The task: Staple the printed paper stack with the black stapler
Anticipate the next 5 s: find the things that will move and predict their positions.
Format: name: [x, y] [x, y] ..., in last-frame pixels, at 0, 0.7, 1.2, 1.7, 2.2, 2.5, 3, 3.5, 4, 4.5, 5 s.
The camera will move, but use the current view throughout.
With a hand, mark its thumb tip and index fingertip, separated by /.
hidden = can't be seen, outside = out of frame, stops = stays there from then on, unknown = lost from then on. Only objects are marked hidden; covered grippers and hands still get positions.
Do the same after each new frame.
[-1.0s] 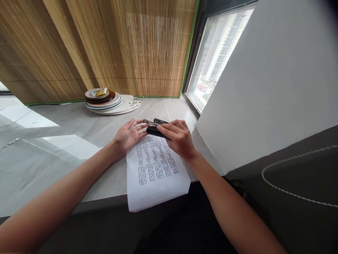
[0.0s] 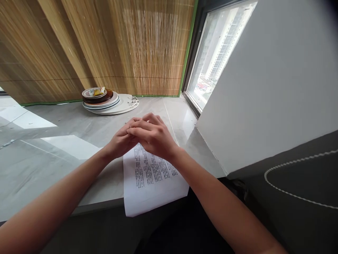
black stapler: [156, 141] [158, 141] [157, 141] [157, 137] [157, 138] [157, 138] [159, 136] [159, 138] [169, 137] [157, 144] [176, 134]
printed paper stack: [154, 175] [154, 175] [154, 175] [154, 175] [154, 175] [154, 175] [154, 175] [154, 175] [154, 175] [154, 175] [157, 166]
left hand: [141, 130]/[142, 125] [127, 127]/[132, 126] [128, 123]/[128, 125] [138, 123]/[141, 118] [142, 128]/[148, 124] [138, 126]/[145, 124] [146, 134]/[148, 130] [147, 139]/[149, 138] [147, 142]/[149, 141] [151, 145]/[150, 135] [151, 143]/[157, 139]
right hand: [139, 135]/[126, 133] [173, 123]/[169, 120] [154, 134]/[153, 127] [152, 140]/[153, 135] [153, 143]/[152, 138] [153, 143]/[152, 138] [155, 142]/[154, 136] [156, 142]/[154, 137] [165, 142]/[164, 138] [153, 150]/[151, 144] [171, 137]/[173, 134]

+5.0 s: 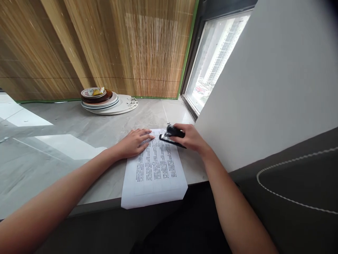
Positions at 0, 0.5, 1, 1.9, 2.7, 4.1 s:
black stapler: [174, 135] [180, 135] [179, 138] [179, 143] [169, 136] [166, 139]
printed paper stack: [155, 167] [155, 178] [152, 181] [148, 186] [151, 188] [145, 173]
left hand: [149, 144]/[155, 140] [149, 150]/[162, 143] [150, 152]/[165, 146] [150, 154]/[166, 148] [149, 159]/[166, 149] [149, 159]/[166, 149]
right hand: [169, 138]/[171, 136] [177, 137]/[172, 128] [178, 141]/[171, 134] [175, 148]/[167, 140] [166, 139]/[159, 135] [163, 141]/[162, 145]

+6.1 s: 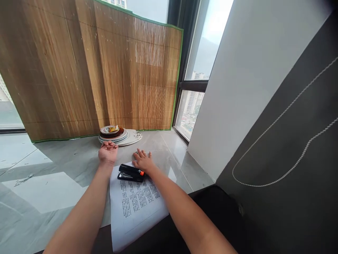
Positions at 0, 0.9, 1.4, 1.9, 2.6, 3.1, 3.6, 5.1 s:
black stapler: [131, 173] [131, 173] [131, 173] [131, 173] [150, 171] [151, 172] [153, 171] [141, 176]
left hand: [110, 144]/[106, 146] [134, 155]/[138, 155] [131, 178]/[128, 169] [131, 177]/[128, 167] [131, 176]/[128, 167] [132, 176]/[131, 167] [138, 178]/[139, 171] [128, 169]/[129, 169]
right hand: [132, 162]/[133, 155] [163, 157]/[164, 155] [165, 156]/[165, 155] [165, 157]/[165, 156] [166, 168]/[163, 164] [166, 172]/[163, 167] [166, 172]/[165, 169] [154, 177]/[141, 177]

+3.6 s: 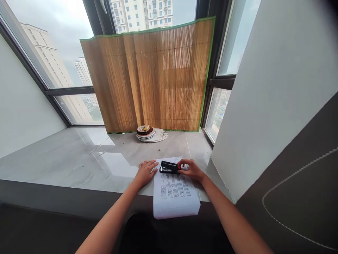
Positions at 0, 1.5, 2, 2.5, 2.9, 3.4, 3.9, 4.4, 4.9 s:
black stapler: [170, 167] [157, 169] [172, 166] [177, 167] stops
left hand: [156, 169]/[159, 164] [149, 161]/[149, 160] [150, 159]/[150, 161] [149, 161]/[156, 163] [149, 160]/[155, 164] [162, 165]/[155, 174] [162, 158]/[157, 167] [160, 150]/[163, 151] [159, 147]/[161, 149]
right hand: [177, 171]/[178, 168] [166, 172]/[154, 168] [174, 169]/[172, 165] [155, 173]/[149, 171] [158, 170]/[152, 169] [191, 154]/[185, 154] [189, 153]/[184, 152] [189, 152]/[184, 151] [176, 162]/[172, 162]

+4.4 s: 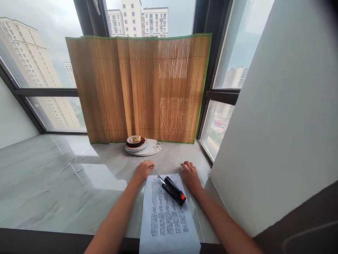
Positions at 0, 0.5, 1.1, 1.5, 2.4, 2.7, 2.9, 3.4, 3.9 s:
black stapler: [174, 190] [174, 190] [174, 190] [171, 181] [173, 171] stops
left hand: [152, 166]/[156, 167] [151, 162]/[153, 164] [152, 161]/[150, 163] [157, 160]/[159, 161] [162, 166]/[162, 162] [164, 168]/[165, 166] [165, 170]/[165, 167] [165, 173]/[165, 171] [165, 174]/[165, 172]
right hand: [185, 170]/[180, 168] [171, 182]/[167, 183] [177, 166]/[172, 166] [170, 183]/[165, 169] [175, 171]/[170, 163] [174, 172]/[168, 165] stops

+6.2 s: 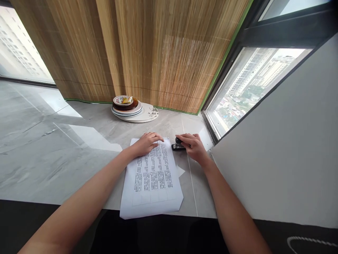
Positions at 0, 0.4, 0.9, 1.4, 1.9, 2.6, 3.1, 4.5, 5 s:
black stapler: [180, 144] [178, 143] [174, 142] [177, 142] [179, 143] [179, 143] [179, 144] [170, 143] [169, 143]
printed paper stack: [152, 177] [150, 179] [145, 186] [143, 183] [143, 184] [149, 180] [147, 181] [150, 186] [152, 187]
left hand: [158, 145]/[164, 144] [157, 145]/[165, 145] [162, 154]/[171, 153] [162, 156]/[172, 148] [161, 151]/[166, 144] [158, 141]/[162, 139] stops
right hand: [183, 142]/[174, 137] [179, 142]/[171, 137] [177, 142]/[169, 136] [180, 141]/[172, 135] [182, 142]/[173, 136] [183, 142]/[174, 136] [183, 141]/[175, 136] [173, 144]/[164, 137] [173, 144]/[164, 138]

